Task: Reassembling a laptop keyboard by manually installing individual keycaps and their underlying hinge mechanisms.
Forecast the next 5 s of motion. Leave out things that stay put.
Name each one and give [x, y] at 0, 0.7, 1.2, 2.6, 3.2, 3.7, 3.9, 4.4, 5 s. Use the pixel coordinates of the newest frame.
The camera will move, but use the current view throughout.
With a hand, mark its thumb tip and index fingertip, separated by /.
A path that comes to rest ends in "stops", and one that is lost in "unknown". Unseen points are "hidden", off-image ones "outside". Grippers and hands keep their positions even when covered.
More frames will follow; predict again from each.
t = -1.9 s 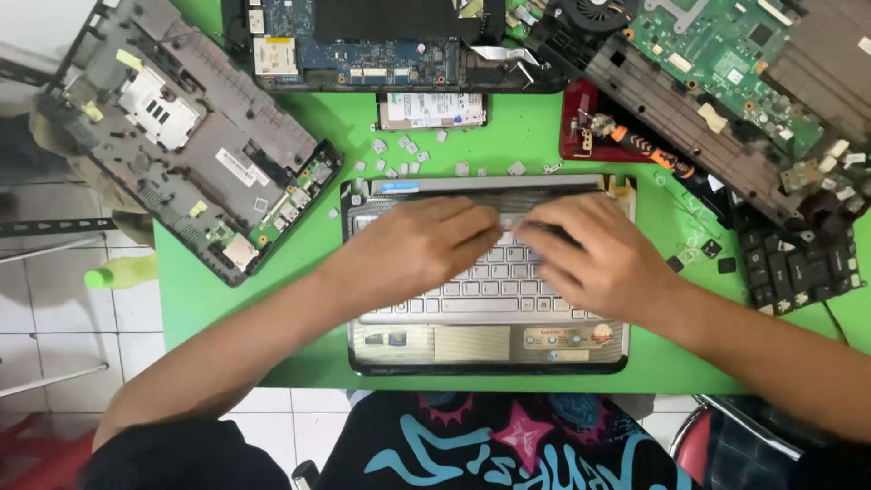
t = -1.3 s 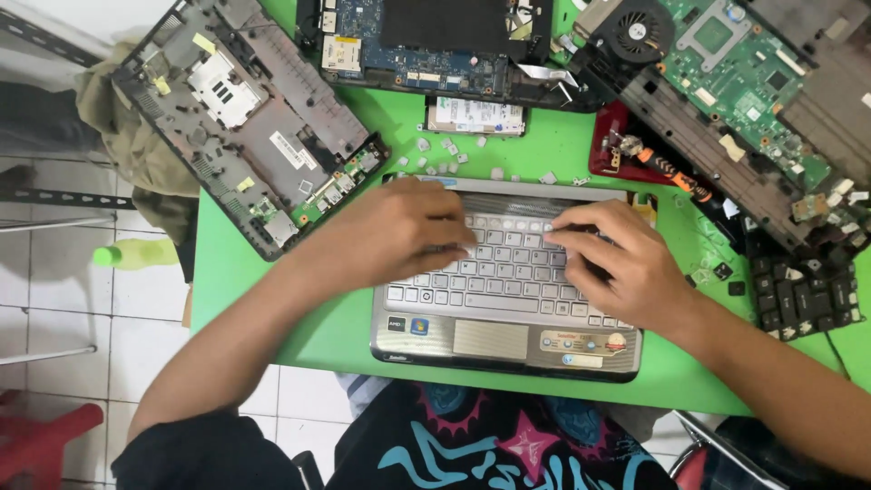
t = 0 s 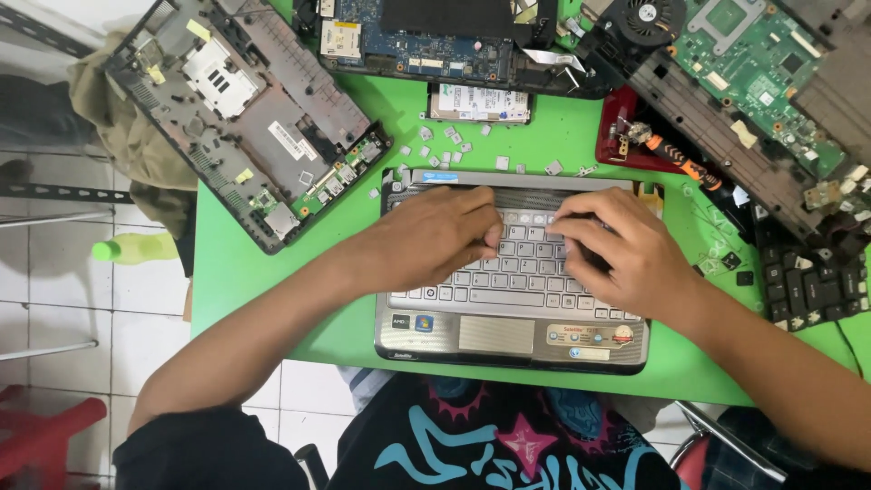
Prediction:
left hand: [495, 256]/[485, 241] [476, 250]/[464, 242] [461, 251]/[463, 245] [480, 249]/[471, 233] [467, 237]/[463, 220] [516, 254]/[513, 244] [512, 257]/[510, 240] [517, 252]/[516, 229] [499, 254]/[494, 243]

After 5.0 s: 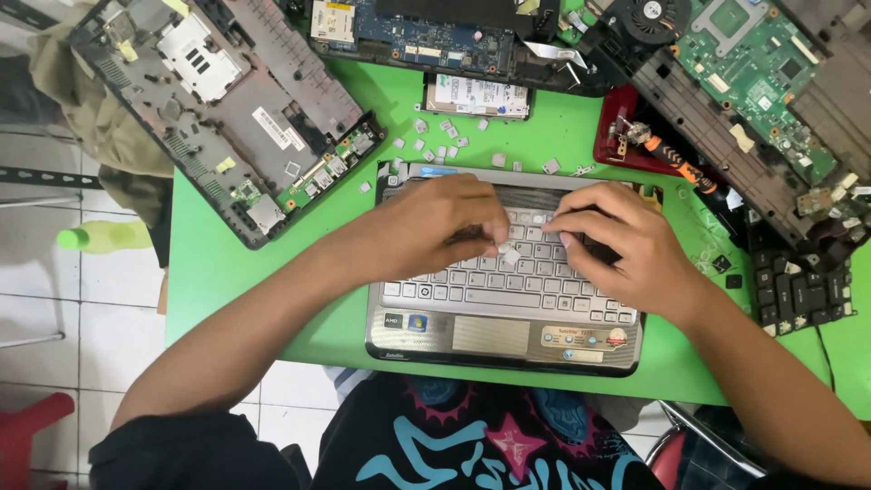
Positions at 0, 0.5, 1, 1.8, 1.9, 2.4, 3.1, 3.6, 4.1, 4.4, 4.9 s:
small silver keycap: [510, 255] [502, 250] [495, 246] [484, 253] [483, 253] [491, 249] [491, 248] [492, 245] hidden hidden hidden
left hand: [497, 255]/[492, 244] [516, 265]/[497, 259] [480, 248]/[487, 248] [474, 259]/[483, 243] [474, 260]/[479, 245] [481, 260]/[482, 243] [486, 252]/[483, 242] [490, 240]/[489, 229] [490, 246]/[490, 242] [485, 246]/[485, 234] [482, 235]/[483, 228]

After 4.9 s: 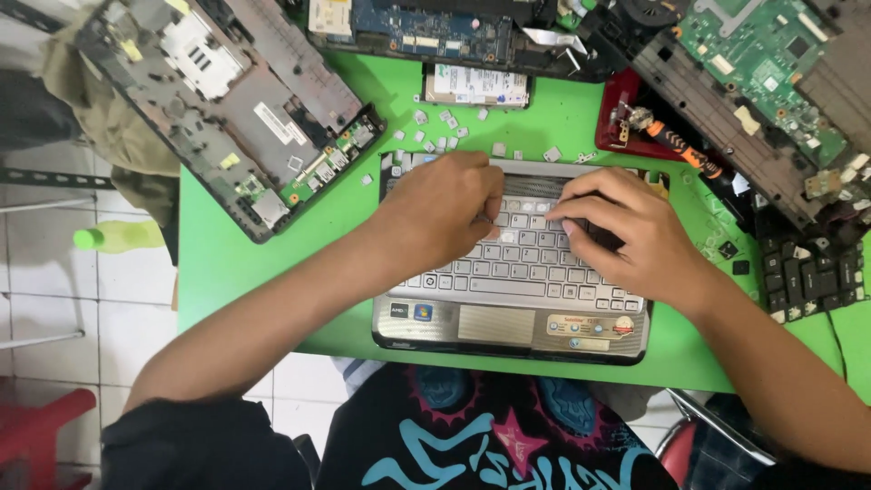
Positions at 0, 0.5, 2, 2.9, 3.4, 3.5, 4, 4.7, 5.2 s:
left hand: [483, 226]/[484, 218] [515, 229]/[517, 224] [525, 251]/[523, 242] [512, 230]/[508, 226] [506, 237]/[508, 233] [509, 236]/[508, 232] [510, 238]/[510, 229] [508, 231]/[495, 211] [503, 239]/[499, 211]

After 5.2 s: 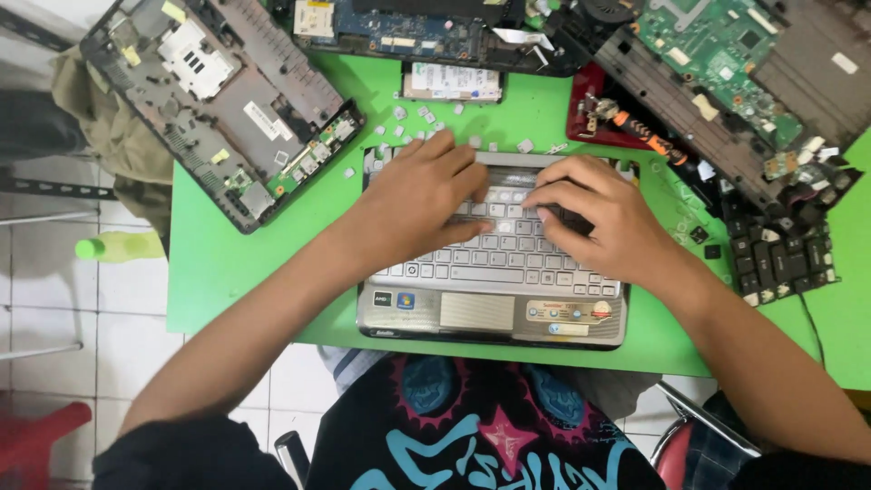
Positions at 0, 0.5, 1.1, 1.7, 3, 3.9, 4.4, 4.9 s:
small silver keycap: hidden hidden [530, 223] [509, 225] [509, 226] [501, 219] [499, 225] hidden
left hand: [480, 225]/[474, 198] [521, 232]/[530, 217] [525, 233]/[527, 218] [505, 228]/[502, 218] [506, 230]/[496, 161] [497, 228]/[490, 163] [503, 228]/[505, 156] [523, 216]/[545, 195]
right hand: [539, 208]/[532, 206] [555, 193]/[543, 195] [551, 195]/[541, 196] [544, 195]/[535, 195] [531, 231]/[527, 229] [532, 238]/[517, 228] [522, 248]/[520, 237] [581, 179]/[561, 169]

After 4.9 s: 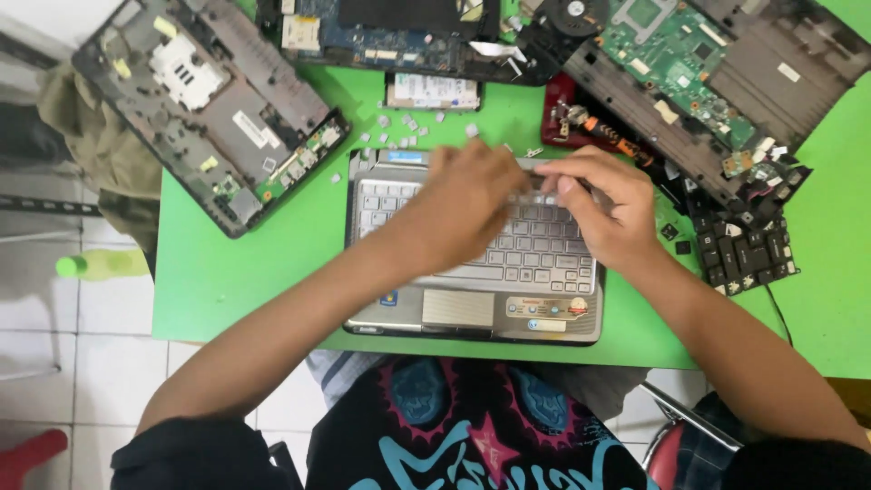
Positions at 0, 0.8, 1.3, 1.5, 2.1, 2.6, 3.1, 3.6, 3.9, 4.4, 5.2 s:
small silver keycap: hidden hidden hidden hidden [519, 211] [509, 219] [501, 222] [499, 224] [500, 224] [501, 224] [523, 225]
left hand: [501, 217]/[521, 196] [530, 219]/[542, 218] [533, 229]/[531, 222] [534, 230]/[539, 218] [529, 235]/[548, 208] [501, 228]/[504, 220] [498, 207]/[499, 197] [495, 199]/[489, 192] [495, 199]/[491, 192] [495, 204]/[495, 196] [503, 227]/[506, 194]
right hand: [554, 180]/[535, 171] [560, 170]/[541, 155] [559, 173]/[543, 157] [552, 175]/[536, 160] [552, 177]/[536, 165] [553, 180]/[537, 172] [526, 236]/[508, 231] [515, 244]/[503, 231] [518, 243]/[505, 234] [515, 245]/[514, 239] [556, 208]/[530, 208]

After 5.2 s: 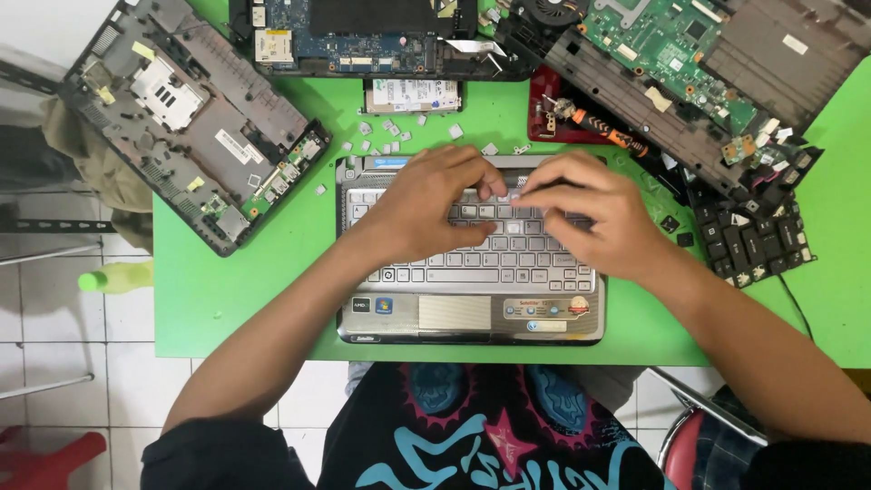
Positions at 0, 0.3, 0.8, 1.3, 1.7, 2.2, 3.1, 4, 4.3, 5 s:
small silver keycap: hidden hidden hidden hidden hidden [532, 221] [528, 222] [507, 224] [507, 223] [527, 224]
left hand: [492, 231]/[493, 197] [490, 229]/[496, 198] [528, 234]/[527, 216] [545, 229]/[532, 207] [543, 229]/[532, 213] [525, 233]/[519, 221] [513, 236]/[514, 223] [494, 191]/[489, 184] [502, 192]/[496, 185] [495, 228]/[499, 226]
right hand: [547, 207]/[519, 209] [551, 206]/[532, 216] [574, 176]/[540, 163] [576, 176]/[538, 157] [577, 178]/[536, 156] [570, 182]/[534, 163] [557, 191]/[535, 173] [529, 242]/[520, 238] [522, 240]/[522, 244] [562, 201]/[532, 212]

